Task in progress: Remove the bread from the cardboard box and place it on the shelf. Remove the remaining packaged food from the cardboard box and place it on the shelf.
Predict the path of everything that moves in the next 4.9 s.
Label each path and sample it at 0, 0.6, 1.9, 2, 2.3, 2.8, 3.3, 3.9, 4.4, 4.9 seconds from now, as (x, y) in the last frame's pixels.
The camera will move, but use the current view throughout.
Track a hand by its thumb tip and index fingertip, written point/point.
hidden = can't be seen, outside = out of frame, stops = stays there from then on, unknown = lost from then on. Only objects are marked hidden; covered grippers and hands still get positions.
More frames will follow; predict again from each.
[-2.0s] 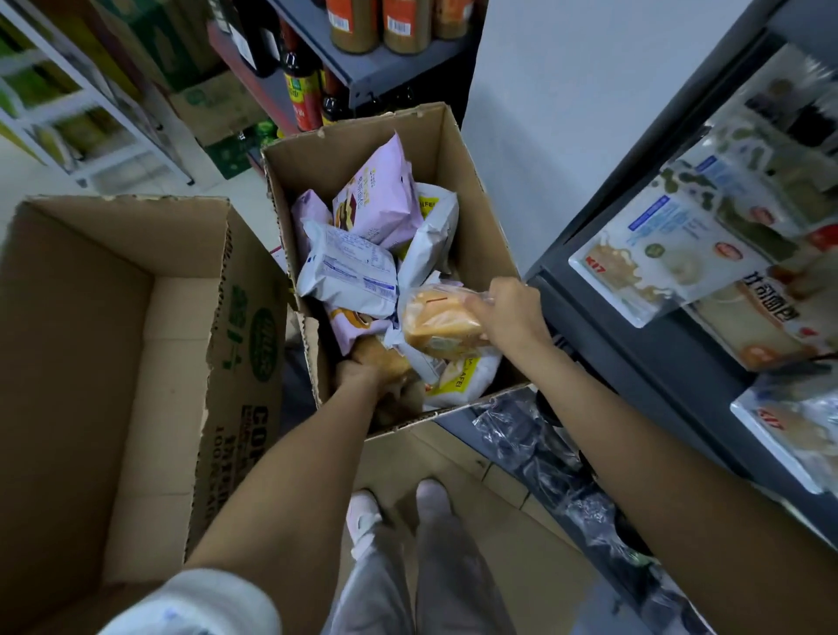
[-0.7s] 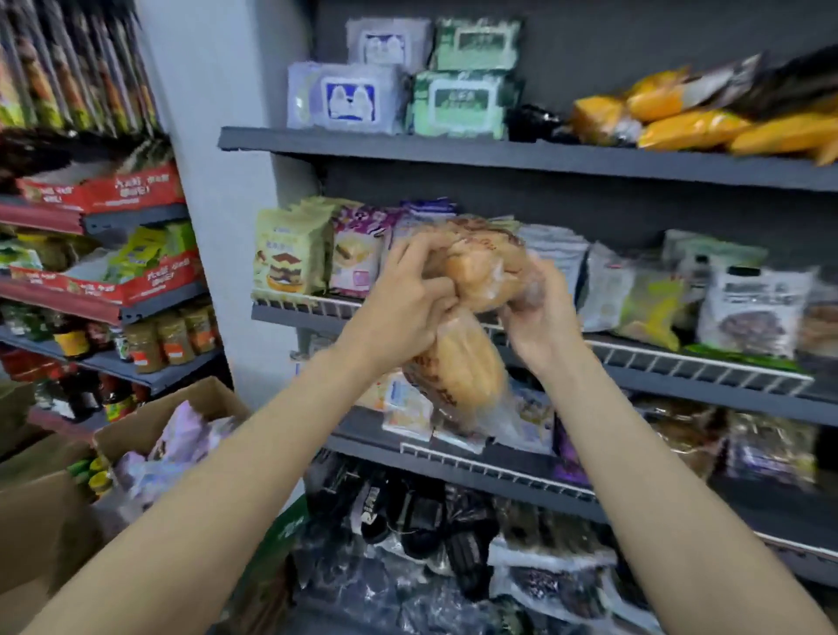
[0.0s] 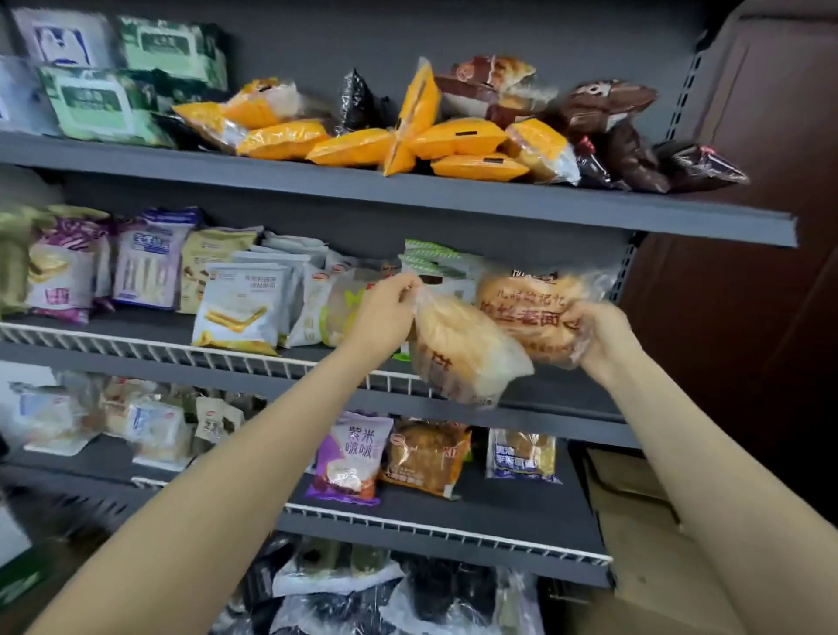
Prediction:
round bread in clear bag: (534, 312) (547, 336) (543, 309) (543, 309) (543, 309) hidden hidden hidden hidden hidden
round bread in clear bag: (463, 348) (491, 305) (543, 357) (571, 353) (526, 356) hidden hidden hidden hidden hidden
left hand: (407, 298)/(419, 310) (421, 293)/(430, 293) (483, 337)/(488, 297) (450, 328)/(451, 306) (272, 343)/(273, 341) outside outside outside outside outside
right hand: (559, 324)/(553, 299) (570, 328)/(605, 287) (514, 353)/(515, 301) (493, 336)/(486, 302) (312, 345)/(301, 340) outside outside outside outside outside

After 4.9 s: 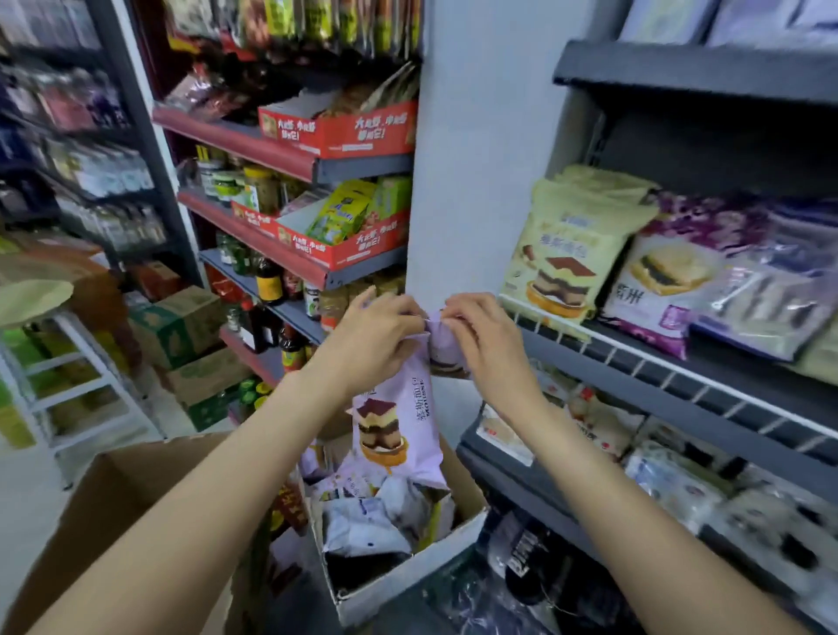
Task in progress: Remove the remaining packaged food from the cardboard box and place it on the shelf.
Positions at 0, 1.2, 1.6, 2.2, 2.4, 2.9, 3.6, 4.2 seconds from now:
purple mousse bread packet: (395, 419) (751, 310) (765, 313) (755, 330) (756, 331) (780, 342) stops
purple mousse bread packet: (446, 346) (792, 297) outside stops
purple mousse bread packet: hidden hidden hidden hidden hidden hidden (309, 441) (328, 412)
left hand: (405, 344)/(408, 347) (816, 215)/outside outside (781, 339)/(798, 258) (778, 335)/(795, 268) (480, 358)/(480, 350) (325, 452)/(316, 446) (322, 419)/(309, 419)
right hand: (453, 317)/(443, 320) (832, 287)/(835, 284) outside (831, 364)/outside (835, 381)/outside (536, 368)/(517, 357) (359, 458)/(364, 458) (357, 462)/(372, 449)

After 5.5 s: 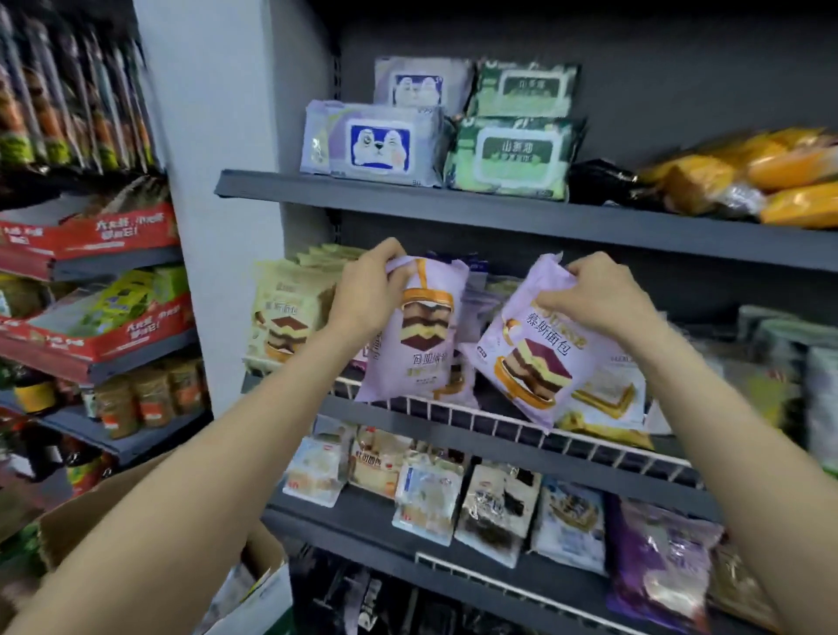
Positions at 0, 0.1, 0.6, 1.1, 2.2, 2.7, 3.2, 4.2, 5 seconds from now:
purple mousse bread packet: (462, 360) (462, 360) (462, 360) (462, 360) (422, 349) (428, 350) (420, 345) stops
purple mousse bread packet: (416, 327) (446, 334) (440, 344) (442, 346) (525, 329) (507, 347) (514, 348) stops
purple mousse bread packet: (540, 346) (556, 333) (505, 321) (512, 341) hidden hidden hidden hidden hidden
purple mousse bread packet: hidden hidden hidden hidden hidden hidden hidden (169, 572) (151, 532)
white toast packet: hidden hidden hidden hidden hidden hidden hidden (188, 593) (191, 539)
left hand: (407, 265)/(399, 273) (432, 268)/(427, 277) (421, 289)/(421, 291) (421, 290)/(420, 297) (440, 368)/(444, 291) (438, 369)/(449, 297) (358, 346)/(361, 328) (162, 593)/(140, 590) (141, 522)/(141, 527)
right hand: (536, 300)/(563, 306) (553, 292)/(578, 281) (498, 272)/(499, 264) (512, 309)/(496, 288) (526, 311)/(521, 271) (517, 327)/(508, 286) (400, 331)/(387, 317) (205, 598)/(190, 573) (204, 531)/(180, 502)

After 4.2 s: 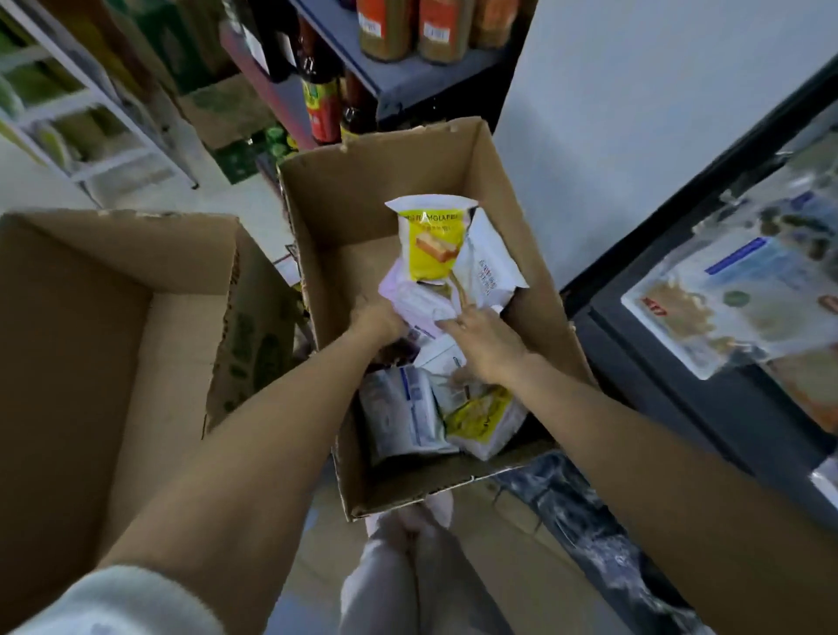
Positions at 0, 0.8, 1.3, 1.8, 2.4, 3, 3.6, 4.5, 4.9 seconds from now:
purple mousse bread packet: (416, 304) (424, 278) hidden hidden hidden hidden hidden hidden hidden
white toast packet: (448, 367) (493, 336) (619, 356) hidden hidden hidden hidden hidden hidden
left hand: (409, 329)/(383, 303) (415, 258)/(409, 258) unknown
right hand: (455, 363)/(439, 317) (500, 319)/(475, 253) outside unknown

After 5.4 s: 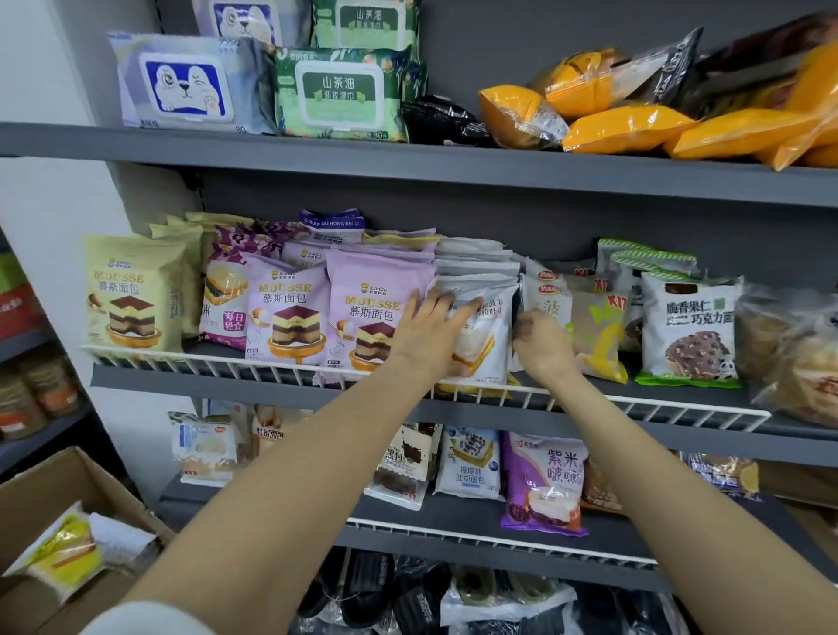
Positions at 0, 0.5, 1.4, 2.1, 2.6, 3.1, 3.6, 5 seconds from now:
yellow and white cake packet: (63, 550) (63, 550) (46, 547) (81, 552) outside (73, 443) (526, 460) (820, 260)
white toast packet: (122, 539) (122, 539) (74, 543) (107, 553) (30, 550) (20, 557) (580, 400) outside
left hand: (468, 366)/(480, 290) (342, 334)/(348, 321) (12, 572)/(4, 575) (76, 562)/(55, 578) outside outside/(42, 469) (580, 375)/(522, 351) outside
right hand: (522, 338)/(515, 324) (395, 326)/(382, 321) (81, 547)/(78, 517) (100, 542)/(103, 540) (49, 517)/(53, 517) (103, 451)/(113, 473) (534, 415)/(590, 334) outside

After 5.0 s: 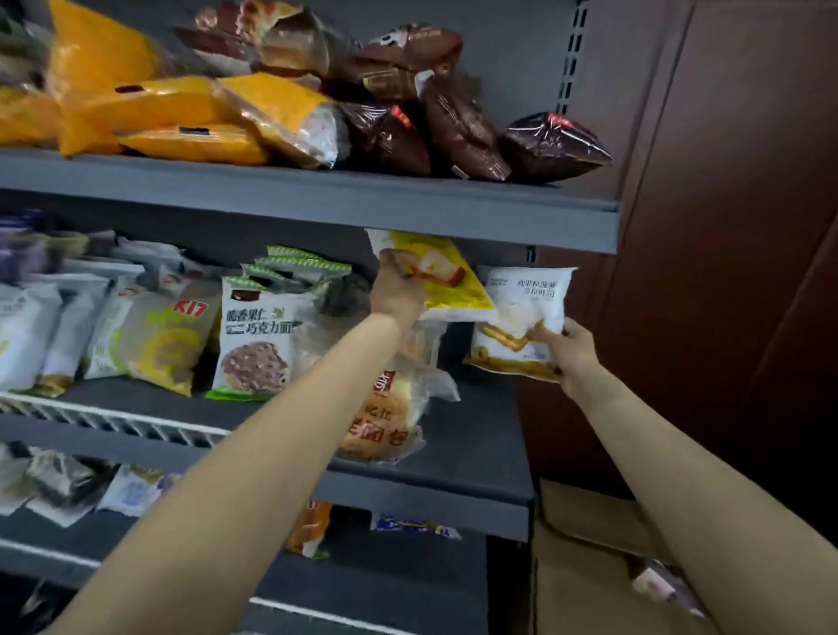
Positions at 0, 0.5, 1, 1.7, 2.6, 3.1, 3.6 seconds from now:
yellow and white cake packet: (432, 272) (458, 291) (508, 314) (472, 347) hidden hidden hidden
white toast packet: (521, 322) (495, 332) (461, 325) (461, 325) hidden hidden hidden
left hand: (406, 285)/(413, 265) (423, 285)/(440, 268) (452, 302)/(446, 267) (442, 320)/(432, 304) outside outside outside
right hand: (527, 332)/(533, 325) (501, 335)/(527, 321) (522, 302)/(535, 302) (468, 335)/(474, 296) outside outside outside

